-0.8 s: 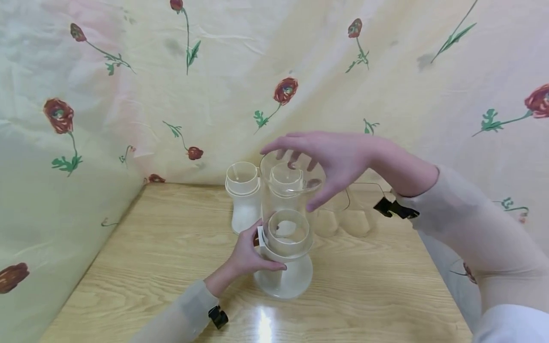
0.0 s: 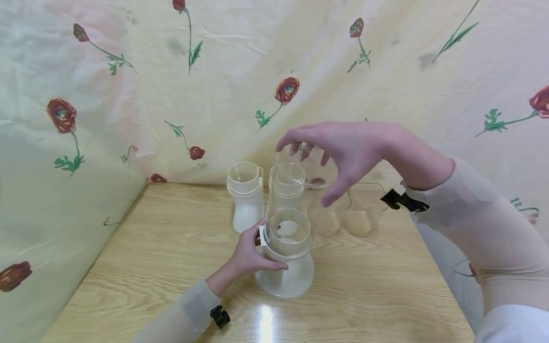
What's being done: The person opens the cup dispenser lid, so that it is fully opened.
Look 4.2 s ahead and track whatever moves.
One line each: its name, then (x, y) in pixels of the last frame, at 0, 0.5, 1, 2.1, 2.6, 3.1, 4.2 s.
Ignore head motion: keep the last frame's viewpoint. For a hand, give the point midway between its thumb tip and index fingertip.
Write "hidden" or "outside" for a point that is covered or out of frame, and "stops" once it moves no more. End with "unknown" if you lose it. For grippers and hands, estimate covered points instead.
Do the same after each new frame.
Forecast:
clear plastic cylindrical dispenser lid: (297, 191) (313, 176) (356, 162) (368, 174) (369, 177) (371, 180) (411, 190)
white cup dispenser base with flared round foot: (287, 259) (287, 259) (284, 263) (279, 264) (267, 265) (259, 265) (209, 246)
left hand: (291, 242) (288, 240) (283, 249) (274, 249) (269, 240) (260, 241) (206, 232)
right hand: (308, 176) (326, 155) (368, 143) (386, 152) (386, 155) (388, 156) (425, 168)

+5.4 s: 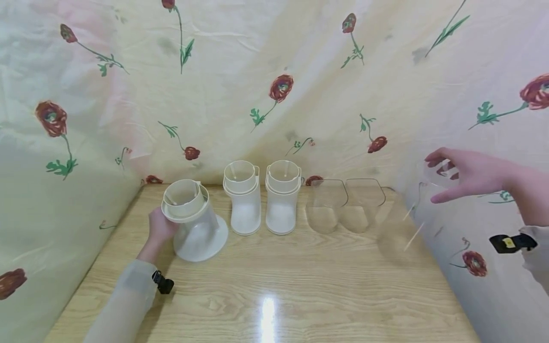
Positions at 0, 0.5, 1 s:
clear plastic cylindrical dispenser lid: (419, 212) (406, 200) (402, 195)
white cup dispenser base with flared round foot: (194, 222) (192, 215) (192, 210)
left hand: (185, 215) (185, 207) (188, 202)
right hand: (436, 179) (425, 175) (417, 172)

